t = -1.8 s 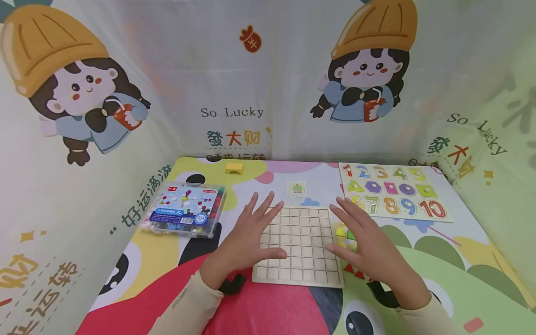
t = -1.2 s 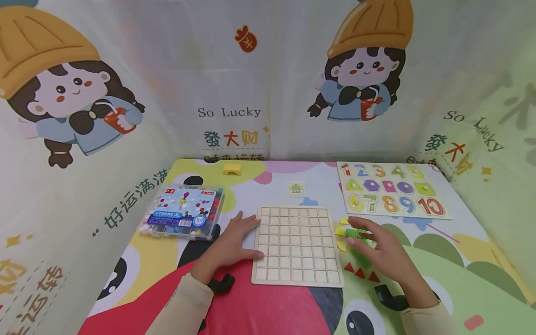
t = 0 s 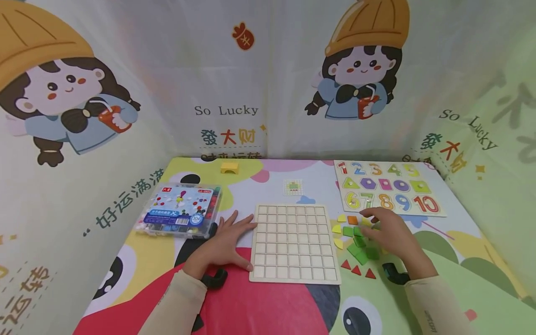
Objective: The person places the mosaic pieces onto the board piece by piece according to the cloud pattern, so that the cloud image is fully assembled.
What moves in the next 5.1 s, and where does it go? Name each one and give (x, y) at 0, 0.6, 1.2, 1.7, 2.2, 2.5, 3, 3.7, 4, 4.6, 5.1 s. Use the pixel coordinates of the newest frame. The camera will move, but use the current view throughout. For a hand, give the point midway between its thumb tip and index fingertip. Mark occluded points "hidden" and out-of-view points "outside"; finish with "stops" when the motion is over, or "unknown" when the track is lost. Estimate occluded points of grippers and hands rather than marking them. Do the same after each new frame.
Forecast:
orange square mosaic piece: (353, 221) (353, 220) (353, 221) (353, 220) (344, 217) (321, 216) (294, 217) stops
right hand: (361, 224) (352, 224) (352, 226) (353, 225) (343, 223) (320, 221) (293, 223) (289, 224) (290, 224) (309, 224) (359, 223)

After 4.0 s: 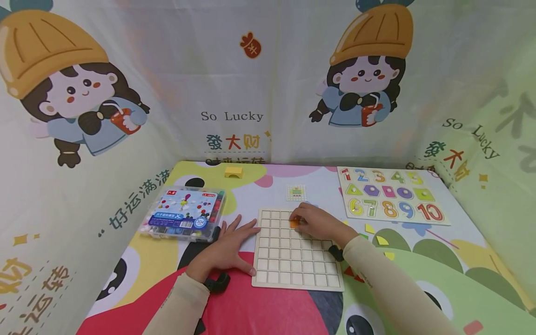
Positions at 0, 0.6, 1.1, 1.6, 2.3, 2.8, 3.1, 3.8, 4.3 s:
yellow quarter-circle mosaic piece: (370, 228) (370, 228) (370, 228) (370, 228) (370, 228) (370, 226) (368, 224) (314, 218) (303, 224)
right hand: (293, 228) (312, 229) (362, 229) (371, 231) (368, 232) (369, 232) (365, 229) (312, 223) (301, 228)

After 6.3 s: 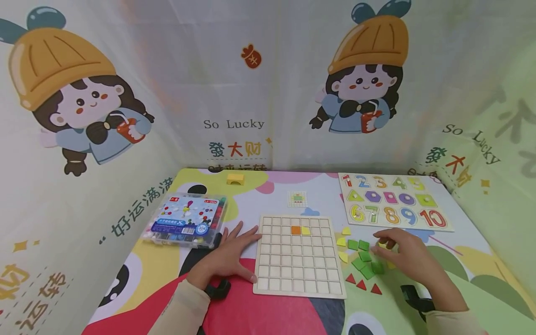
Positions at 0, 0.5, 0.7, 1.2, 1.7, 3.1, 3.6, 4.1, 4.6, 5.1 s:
yellow quarter-circle mosaic piece: (383, 245) (383, 245) (383, 245) (383, 246) (382, 246) (316, 238) stops
right hand: (374, 247) (392, 249) (387, 252) (382, 252) (381, 253) (313, 244) (313, 245) (326, 238) (373, 241) (380, 251)

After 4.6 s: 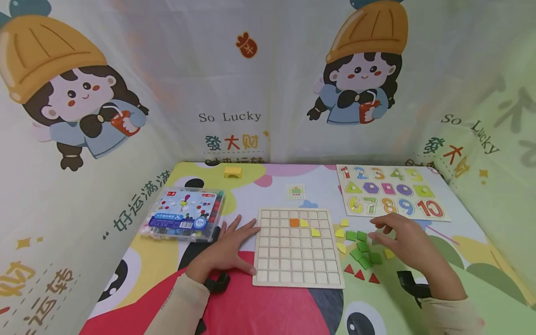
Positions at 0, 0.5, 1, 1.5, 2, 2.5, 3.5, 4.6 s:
yellow quarter-circle mosaic piece: (389, 253) (388, 252) (388, 251) (389, 250) (389, 250) (388, 249) (330, 239) (316, 241)
right hand: (371, 233) (377, 243) (386, 255) (387, 256) (386, 256) (385, 256) (327, 244) (312, 246)

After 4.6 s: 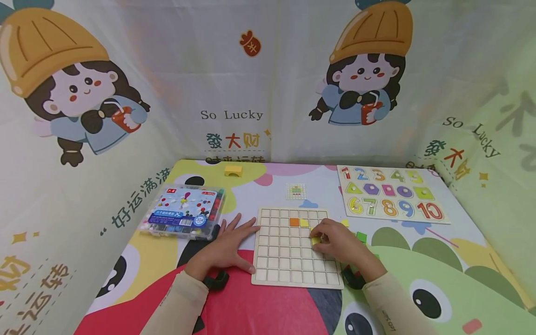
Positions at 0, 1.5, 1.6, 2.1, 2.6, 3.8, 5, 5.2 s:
yellow quarter-circle mosaic piece: (344, 222) (344, 222) (344, 222) (344, 222) (344, 222) (344, 221) (282, 219) (282, 221)
right hand: (312, 246) (370, 240) (372, 240) (376, 242) (363, 232) (343, 226) (278, 223) (279, 225)

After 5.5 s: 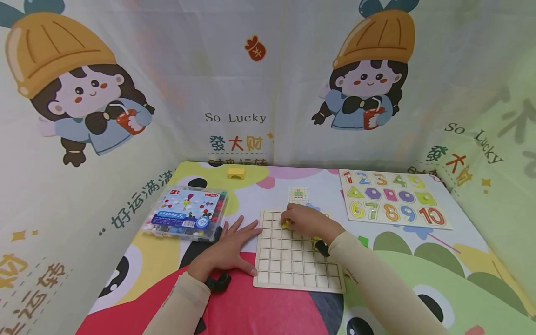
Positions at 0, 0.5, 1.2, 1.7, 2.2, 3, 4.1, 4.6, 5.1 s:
yellow quarter-circle mosaic piece: (342, 237) (342, 237) (342, 237) (342, 237) (342, 237) (342, 237) (340, 238) (334, 237) (304, 227)
right hand: (283, 229) (283, 229) (284, 229) (298, 227) (334, 229) (346, 239) (341, 241) (335, 240) (303, 234)

